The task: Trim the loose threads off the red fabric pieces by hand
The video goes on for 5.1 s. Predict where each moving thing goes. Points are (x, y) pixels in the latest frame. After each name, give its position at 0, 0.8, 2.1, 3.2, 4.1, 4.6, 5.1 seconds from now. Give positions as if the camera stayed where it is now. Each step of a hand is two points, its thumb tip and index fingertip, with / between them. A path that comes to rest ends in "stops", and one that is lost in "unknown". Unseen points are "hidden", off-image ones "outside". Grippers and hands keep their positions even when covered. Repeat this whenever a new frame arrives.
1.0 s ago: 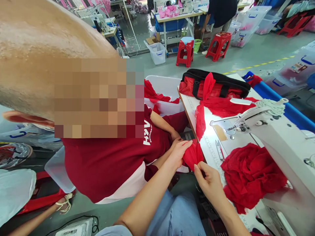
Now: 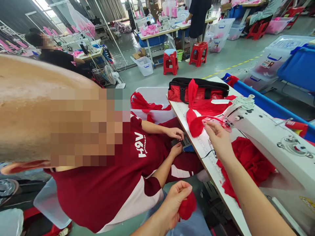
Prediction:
red fabric piece: (187, 205) outside hidden hidden outside outside outside
left hand: (192, 185)/(188, 189) outside unknown

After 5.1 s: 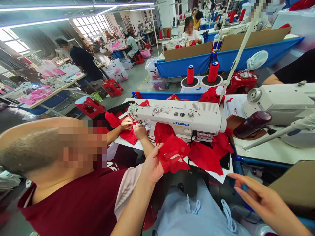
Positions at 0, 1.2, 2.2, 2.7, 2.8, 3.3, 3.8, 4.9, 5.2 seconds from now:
red fabric piece: (174, 155) (183, 164) (219, 168) (212, 162) (210, 161) (185, 162) (173, 170) (187, 173) (193, 168)
red fabric piece: (205, 158) (205, 158) (205, 158) (209, 158) (210, 158) (213, 159) (213, 164) stops
left hand: (162, 143)/(163, 145) (185, 166)/(183, 160) (213, 155)/(214, 158) (202, 147)/(207, 148) (199, 148)/(201, 149) (183, 160)/(186, 165) (175, 165)/(174, 170) (180, 168)/(181, 163) (187, 172)/(186, 172)

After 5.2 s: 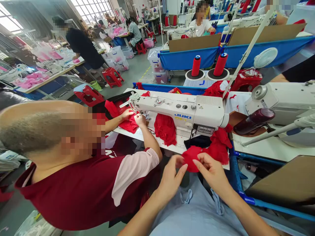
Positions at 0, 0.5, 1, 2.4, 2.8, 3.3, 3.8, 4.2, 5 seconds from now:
red fabric piece: (192, 158) (181, 159) (187, 165) (192, 181) (193, 176) (194, 177) (191, 181) (211, 168) (199, 167)
left hand: (186, 162)/(185, 162) (180, 155)/(183, 157) (180, 152)/(183, 152) (196, 166)/(192, 164) (198, 167)/(192, 166) (196, 168)/(191, 166) (195, 172)/(191, 171) (194, 156)/(189, 158) (197, 164)/(192, 162)
right hand: (193, 160)/(194, 165) (193, 173)/(196, 178) (196, 153)/(195, 159) (197, 161)/(194, 155) (197, 162)/(194, 159) (199, 160)/(197, 160) (192, 175)/(192, 173) (217, 165)/(214, 167) (209, 164)/(209, 167)

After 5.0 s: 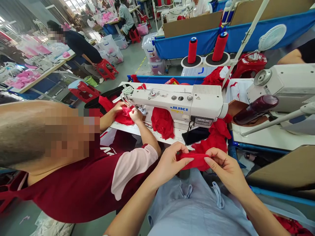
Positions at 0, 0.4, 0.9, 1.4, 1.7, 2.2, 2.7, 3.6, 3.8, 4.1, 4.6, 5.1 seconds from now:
red fabric piece: (195, 161) (193, 165) (190, 164) (189, 165) (189, 165) (189, 166) (190, 166) (187, 162) (187, 155) (188, 164) (186, 165) (191, 169)
left hand: (193, 158)/(187, 157) (199, 161)/(192, 157) (199, 153)/(195, 154) (201, 154)/(194, 157) (202, 155)/(194, 158) (200, 155)/(195, 158) (198, 155)/(194, 159) (190, 154)/(188, 157) (191, 155)/(191, 159) (194, 157)/(196, 160) (196, 156)/(194, 158) (197, 159)/(194, 164)
right hand: (205, 158)/(205, 160) (204, 157)/(205, 159) (213, 162)/(200, 151) (209, 161)/(194, 152) (206, 161)/(194, 152) (206, 161)/(193, 152) (201, 160)/(195, 154) (200, 151)/(195, 146) (196, 149)/(196, 156) (199, 146)/(197, 153) (194, 150)/(195, 153) (200, 152)/(198, 157)

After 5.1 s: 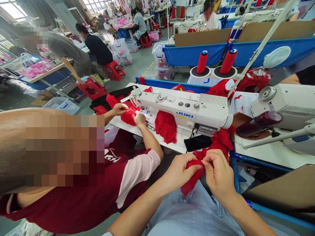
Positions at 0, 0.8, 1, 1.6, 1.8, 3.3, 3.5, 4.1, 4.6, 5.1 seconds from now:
red fabric piece: (194, 175) (195, 166) (200, 156) (201, 165) (204, 166) (206, 163) (207, 164) (197, 159) (181, 153) (205, 184)
left hand: (201, 166)/(198, 171) (203, 171)/(198, 158) (189, 152)/(189, 151) (198, 156)/(200, 159) (206, 166)/(202, 160) (203, 160)/(199, 158) (203, 160)/(202, 157) (186, 145)/(186, 146) (171, 139)/(172, 138) (189, 157)/(194, 156)
right hand: (204, 159)/(203, 164) (203, 160)/(204, 166) (212, 160)/(213, 166) (210, 167)/(216, 173) (210, 166)/(217, 172) (221, 164)/(220, 169) (223, 162)/(221, 167) (210, 170)/(211, 171) (187, 168)/(187, 157) (195, 172)/(197, 177)

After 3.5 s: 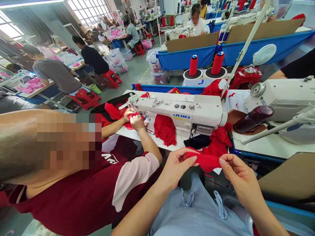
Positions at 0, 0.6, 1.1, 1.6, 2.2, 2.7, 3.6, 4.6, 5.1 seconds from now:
red fabric piece: (205, 161) (196, 158) (180, 153) (205, 181) (201, 170) (200, 169) (197, 172) (201, 172) (204, 175)
left hand: (201, 158)/(200, 155) (183, 145)/(184, 146) (169, 140)/(170, 140) (187, 157)/(193, 156) (189, 157)/(184, 163) (191, 161)/(192, 164) (195, 161)/(192, 162) (204, 160)/(197, 163) (209, 162)/(202, 166)
right hand: (220, 158)/(219, 163) (209, 167)/(210, 169) (186, 167)/(187, 157) (195, 170)/(197, 175) (207, 164)/(212, 170) (200, 164)/(206, 169) (205, 166)/(203, 164) (221, 168)/(206, 157) (222, 170)/(203, 160)

